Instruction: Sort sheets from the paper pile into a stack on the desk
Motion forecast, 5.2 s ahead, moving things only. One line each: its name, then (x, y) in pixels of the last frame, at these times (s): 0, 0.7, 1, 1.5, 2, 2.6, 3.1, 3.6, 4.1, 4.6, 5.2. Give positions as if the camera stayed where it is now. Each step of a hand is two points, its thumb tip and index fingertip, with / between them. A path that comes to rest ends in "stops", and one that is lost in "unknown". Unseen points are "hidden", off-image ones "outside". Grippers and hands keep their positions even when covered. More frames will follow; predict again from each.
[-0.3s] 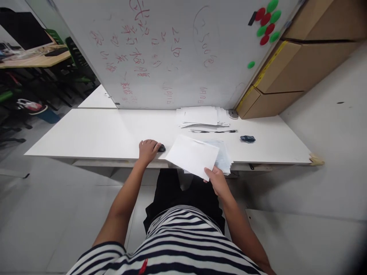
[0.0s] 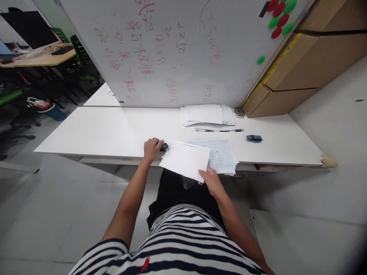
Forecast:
blank white paper sheets: (185, 160) (182, 164) (182, 164) (181, 164) (211, 156) (213, 160) (207, 155) stops
left hand: (163, 141)/(161, 147) (174, 135)/(173, 135) (180, 140)/(174, 132) (163, 139)/(164, 139) (162, 138)/(162, 140) (159, 138)/(160, 141) (158, 138)/(160, 142) (158, 141)/(161, 145) stops
right hand: (198, 170)/(197, 171) (195, 171)/(195, 167) (193, 171)/(193, 166) (196, 171)/(194, 166) (228, 168)/(227, 166) (230, 171)/(228, 169) (226, 155)/(231, 146) (208, 122)/(205, 117) (212, 122)/(212, 122) (210, 123)/(209, 122) (214, 125)/(212, 124)

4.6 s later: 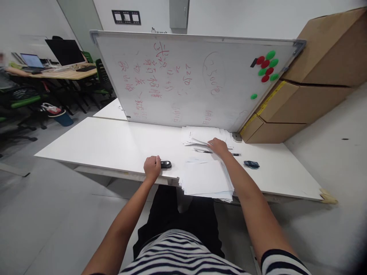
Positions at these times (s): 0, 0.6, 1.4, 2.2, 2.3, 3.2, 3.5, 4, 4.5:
white paper with handwritten notes: (202, 140) (202, 139) (202, 139) (201, 139) (201, 139) (202, 148) (193, 165) (214, 157) (193, 177)
white sheet with faint print: hidden hidden hidden hidden hidden (222, 141) (206, 157) (312, 218) (201, 179)
left hand: (158, 157)/(160, 162) (158, 157)/(160, 162) (157, 157)/(160, 162) (157, 157)/(159, 162) (157, 157)/(159, 162) (186, 138)/(193, 142) (186, 146)/(187, 150) (217, 141)/(214, 146) (182, 159)/(187, 165)
right hand: (209, 145)/(208, 143) (213, 147)/(211, 145) (213, 146)/(210, 146) (211, 143)/(209, 143) (211, 140)/(210, 140) (225, 164)/(222, 165) (222, 176)/(216, 170) (284, 231)/(278, 223) (203, 202)/(198, 190)

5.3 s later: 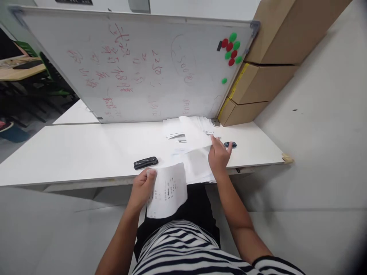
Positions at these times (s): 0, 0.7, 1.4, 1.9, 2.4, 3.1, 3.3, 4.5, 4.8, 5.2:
white paper with handwritten notes: (167, 190) (175, 188) (191, 158) (191, 151) (180, 163) (171, 170) (172, 173) (196, 160) stops
left hand: (154, 170)/(155, 179) (147, 183)/(154, 182) (175, 155)/(176, 155) (160, 158)/(156, 153) (147, 155)/(146, 163) (153, 159)/(151, 157) (159, 151)/(154, 146) (148, 156)/(145, 163) stops
right hand: (215, 145)/(211, 136) (195, 149)/(188, 141) (202, 165)/(199, 162) (204, 164)/(203, 161) (191, 169)/(190, 166) (182, 170)/(183, 169) (183, 172)/(182, 169) (212, 167)/(211, 162) (211, 169)/(211, 166) (212, 166)/(211, 163)

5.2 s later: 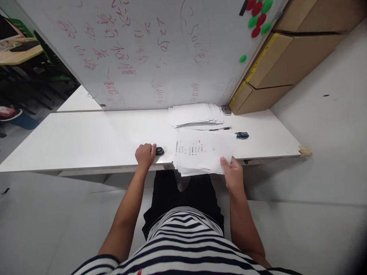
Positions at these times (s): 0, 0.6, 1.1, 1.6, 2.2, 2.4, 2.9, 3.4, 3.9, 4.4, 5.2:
black stapler: (158, 151) (158, 152) (157, 152) (157, 153) (157, 152) (157, 152) (157, 152) (153, 152) (144, 164) stops
white paper with handwritten notes: (204, 151) (198, 154) (193, 154) stops
white printed paper sheets: hidden (188, 115) (188, 115) (184, 117) (187, 118) (188, 118) (179, 106) (198, 131) (184, 150) (168, 155) (153, 159)
left hand: (154, 145)/(151, 153) (154, 146)/(152, 153) (154, 146)/(152, 152) (153, 146)/(152, 152) (153, 146)/(152, 152) (152, 146)/(152, 153) (152, 146)/(152, 152) (150, 143)/(152, 144) (197, 183)/(184, 144) (148, 154)/(153, 151) (134, 162)/(142, 159)
right hand: (223, 158)/(221, 155) (197, 153)/(200, 142) (184, 125)/(183, 115) (188, 123)/(187, 122) (188, 124)/(188, 125) (190, 124)/(188, 124) (201, 111)/(200, 112) (221, 129)/(216, 136) (194, 160)/(189, 154) (215, 150)/(213, 136) (204, 144)/(189, 137)

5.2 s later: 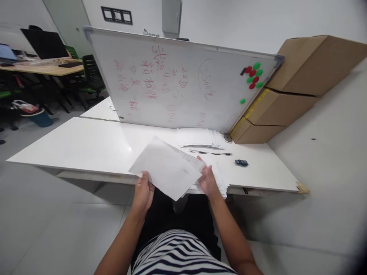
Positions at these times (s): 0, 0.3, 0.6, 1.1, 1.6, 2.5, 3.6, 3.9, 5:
white printed paper sheets: (167, 167) (186, 160) (187, 162) (183, 170) (189, 171) (188, 174) (188, 175) (187, 179) (181, 182)
left hand: (145, 169)/(151, 168) (170, 167)/(168, 163) (177, 167)/(170, 154) (176, 172)/(171, 167) (160, 163)/(159, 162) (158, 164)/(158, 164) stops
right hand: (208, 163)/(195, 155) (204, 171)/(202, 164) (205, 171)/(203, 166) (200, 177)/(197, 175) (201, 177)/(200, 177) (200, 179)/(199, 178) (198, 182)/(198, 176) (198, 185)/(197, 180) (193, 189)/(192, 185)

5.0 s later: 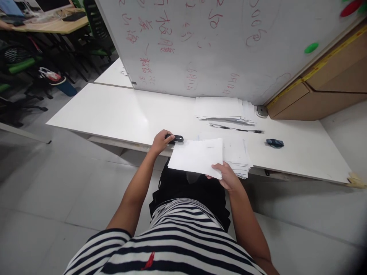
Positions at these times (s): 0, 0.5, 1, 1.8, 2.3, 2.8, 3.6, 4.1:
white printed paper sheets: (197, 157) (191, 160) (188, 157) (252, 159) (226, 151) (215, 151) stops
left hand: (173, 136)/(172, 136) (180, 128)/(177, 127) (185, 121)/(182, 118) (175, 131)/(173, 137) stops
right hand: (211, 165)/(209, 161) (206, 165)/(205, 161) (204, 163)/(204, 156) (275, 177)/(272, 170) (244, 154)/(250, 149) (216, 115)/(218, 106) (213, 115)/(219, 115) (219, 115)/(218, 112)

